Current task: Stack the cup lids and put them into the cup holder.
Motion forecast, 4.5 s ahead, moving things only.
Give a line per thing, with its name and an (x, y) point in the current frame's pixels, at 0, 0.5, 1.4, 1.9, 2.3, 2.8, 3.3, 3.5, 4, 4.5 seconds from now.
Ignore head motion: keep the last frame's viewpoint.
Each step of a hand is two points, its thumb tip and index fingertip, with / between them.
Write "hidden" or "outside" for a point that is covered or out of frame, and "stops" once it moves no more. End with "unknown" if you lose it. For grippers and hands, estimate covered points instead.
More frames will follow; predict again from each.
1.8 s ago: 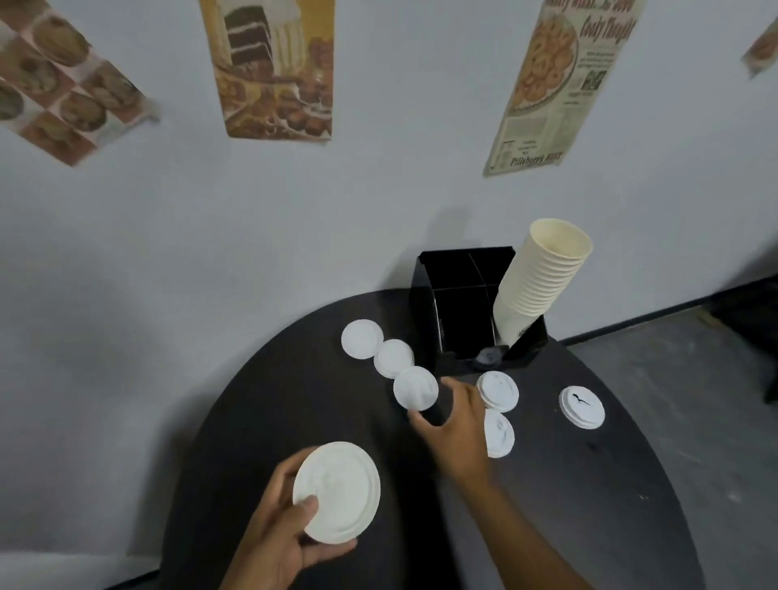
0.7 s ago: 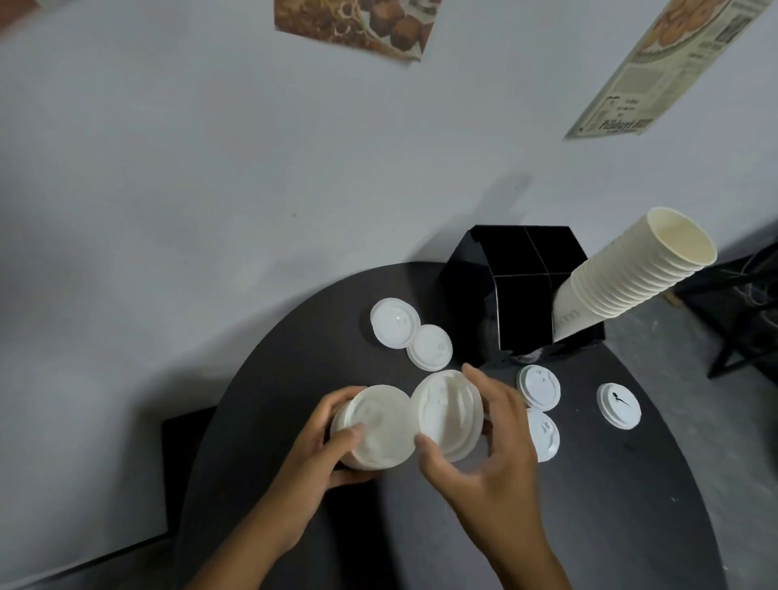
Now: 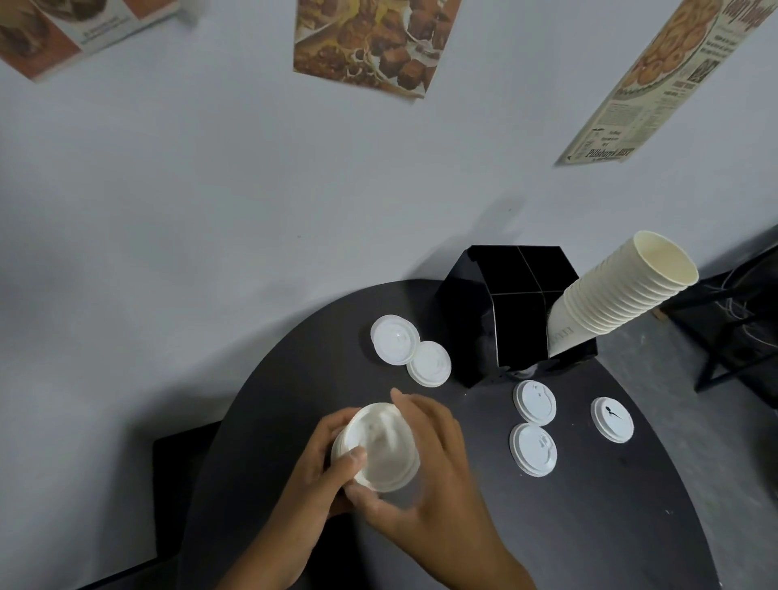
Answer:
stack of white cup lids: (371, 450) (316, 394) (332, 408) (358, 416) (320, 407) (317, 404) (427, 478) (518, 576) outside outside
white cup lid: (395, 339) (396, 343) (363, 387) (364, 413) hidden hidden hidden hidden hidden hidden
white cup lid: (429, 364) (429, 364) (429, 364) (429, 364) (421, 358) (429, 357) (468, 436) (565, 533) outside outside
left hand: (369, 460)/(371, 415) (305, 405)/(307, 372) (323, 393)/(339, 370) (348, 431)/(351, 389) (312, 434)/(310, 388) (311, 428)/(309, 381) (422, 447)/(418, 411) (498, 527)/(501, 476) outside outside
right hand: (351, 491)/(391, 395) (374, 366)/(406, 320) (323, 436)/(350, 338) (336, 447)/(361, 364) (397, 370)/(424, 327) (410, 370)/(431, 328) (460, 500)/(500, 393) outside/(629, 490) outside outside

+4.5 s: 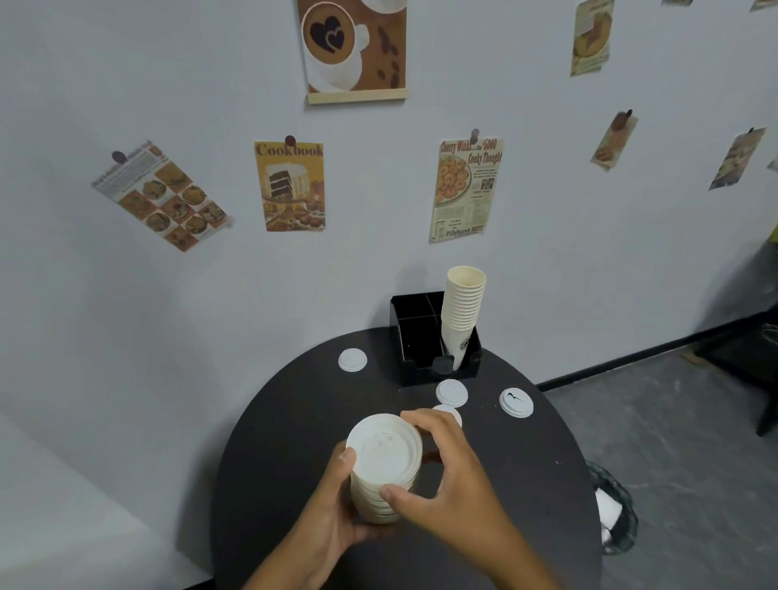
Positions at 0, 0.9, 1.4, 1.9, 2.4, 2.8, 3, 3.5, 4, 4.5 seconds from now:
stack of white cup lids: (384, 468) (275, 377) (256, 367) (258, 366) (310, 370) (357, 422) (377, 445) (379, 454) (413, 451) (552, 485)
white cup lid: (353, 359) (353, 359) (353, 359) (349, 354) (351, 332) (361, 377) (377, 405) (385, 444) hidden hidden
left hand: (358, 447)/(386, 440) (263, 369)/(281, 365) (240, 373)/(263, 365) (241, 366)/(265, 366) (296, 366)/(311, 360) (343, 385)/(366, 386) (346, 404)/(387, 412) (363, 446)/(379, 429) (402, 457)/(405, 420) (547, 487)/(517, 455)
right hand: (383, 493)/(400, 419) (267, 399)/(295, 347) (334, 367)/(351, 347) (336, 361)/(350, 341) (336, 345)/(346, 309) (352, 402)/(370, 351) (372, 437)/(391, 376) (381, 481)/(394, 409) (419, 483)/(431, 411) (569, 521)/(556, 445)

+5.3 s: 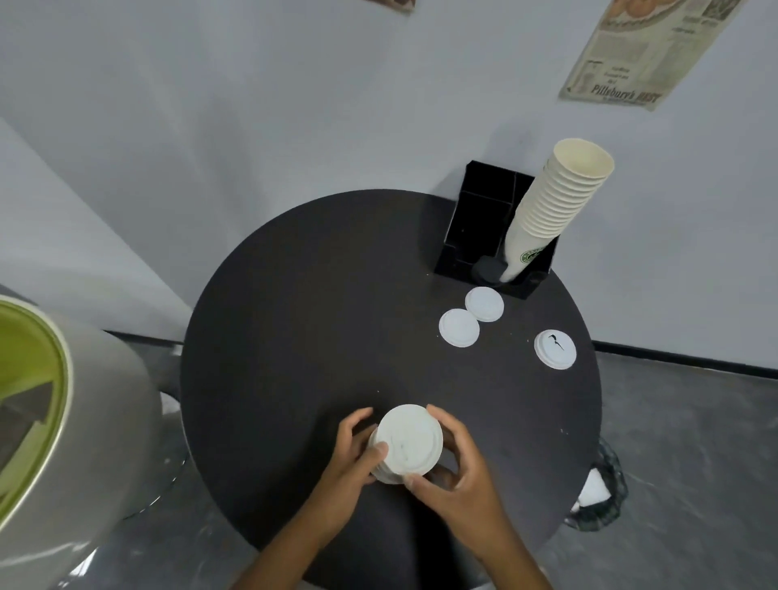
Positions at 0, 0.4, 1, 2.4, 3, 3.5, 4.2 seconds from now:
stack of white cup lids: (405, 444) (382, 433) (376, 436) (377, 429) (363, 435) (354, 441) (359, 435)
white cup lid: (458, 327) (458, 327) (458, 327) (454, 327) (390, 399) (357, 420) (361, 433)
left hand: (388, 449)/(376, 411) (365, 437)/(364, 398) (380, 485)/(384, 400) (398, 459)/(378, 397) (392, 457)/(360, 389) (378, 466)/(348, 387) (371, 473)/(349, 396)
right hand: (409, 481)/(426, 415) (382, 469)/(404, 408) (374, 472)/(397, 409) (445, 343)/(456, 306) (382, 437)/(386, 361) (348, 462)/(364, 386) (364, 470)/(371, 398)

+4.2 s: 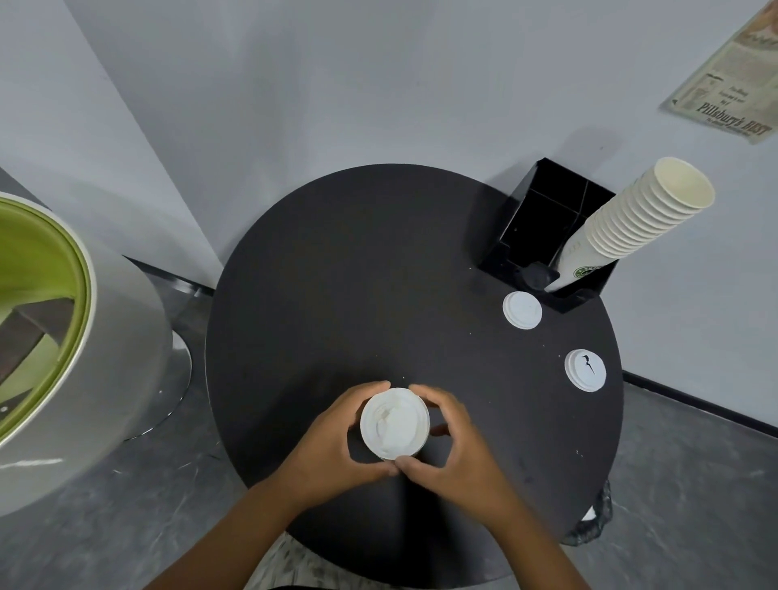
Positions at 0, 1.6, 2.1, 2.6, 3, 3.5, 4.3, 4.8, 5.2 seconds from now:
stack of white cup lids: (395, 425) hidden (410, 435) (408, 443) (410, 446) (416, 445) (419, 442) (422, 443) (425, 444)
white cup lid: (523, 309) hidden (442, 392) (420, 431) (416, 431) (413, 438) hidden hidden hidden
white cup lid with black mark: (585, 370) (585, 370) (585, 370) (585, 370) (585, 370) (585, 370) (585, 370) (543, 387) (501, 404)

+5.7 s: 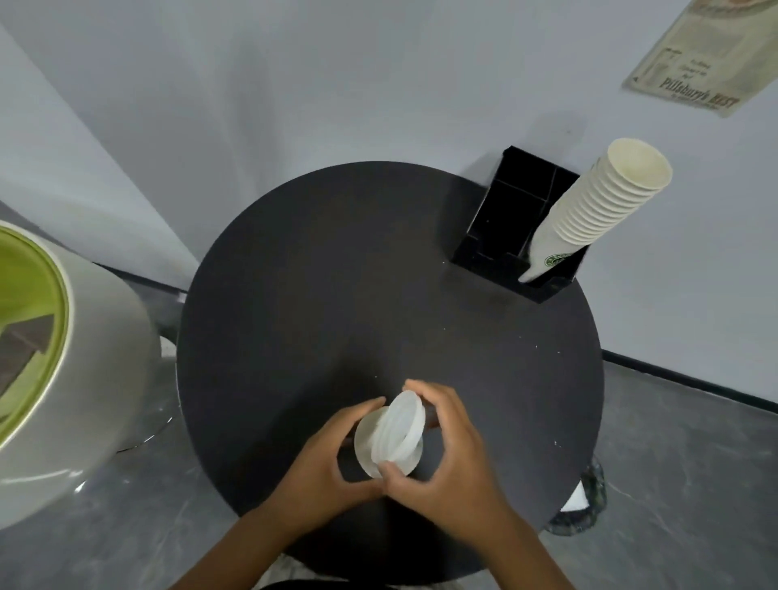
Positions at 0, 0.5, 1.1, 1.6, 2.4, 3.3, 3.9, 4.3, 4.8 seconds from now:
stack of white cup lids: (384, 445) (360, 436) (382, 438) (398, 440) (411, 439) (415, 446) (449, 387) (513, 336) (549, 234)
white cup lid with black mark: (400, 428) (381, 436) (388, 437) hidden hidden hidden hidden hidden hidden
left hand: (400, 482)/(385, 401) (366, 493)/(359, 388) (362, 445)/(369, 393) (373, 441)/(373, 392) (390, 434)/(382, 393) (399, 446)/(390, 400) (421, 394)/(428, 325) (486, 332)/(474, 254) (552, 204)/(525, 175)
right hand: (379, 470)/(406, 385) (365, 482)/(391, 403) (375, 477)/(400, 405) (387, 479)/(417, 412) (401, 483)/(436, 405) (435, 457)/(443, 420) (480, 401)/(479, 350) (559, 359)/(543, 305) (576, 244)/(567, 222)

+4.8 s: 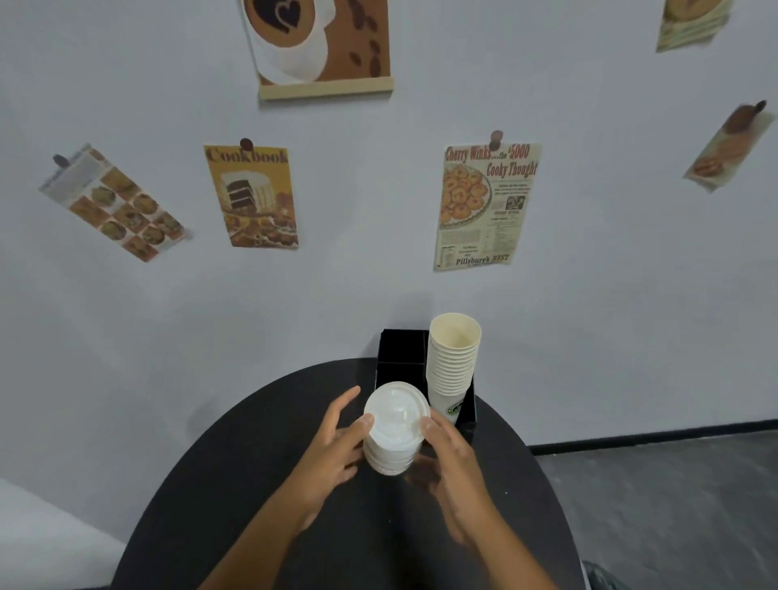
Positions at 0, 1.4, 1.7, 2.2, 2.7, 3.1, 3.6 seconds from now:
stack of white cup lids: (395, 427) (390, 378) (390, 380) (392, 384) stops
left hand: (378, 411)/(363, 385) (376, 365)/(385, 348) (376, 369)/(386, 349) (382, 400)/(388, 356) stops
right hand: (419, 425)/(408, 408) (406, 379)/(412, 365) (401, 379)/(415, 365) (405, 383)/(416, 370) (396, 397)/(414, 371) (388, 398)/(420, 371) (385, 396)/(416, 369)

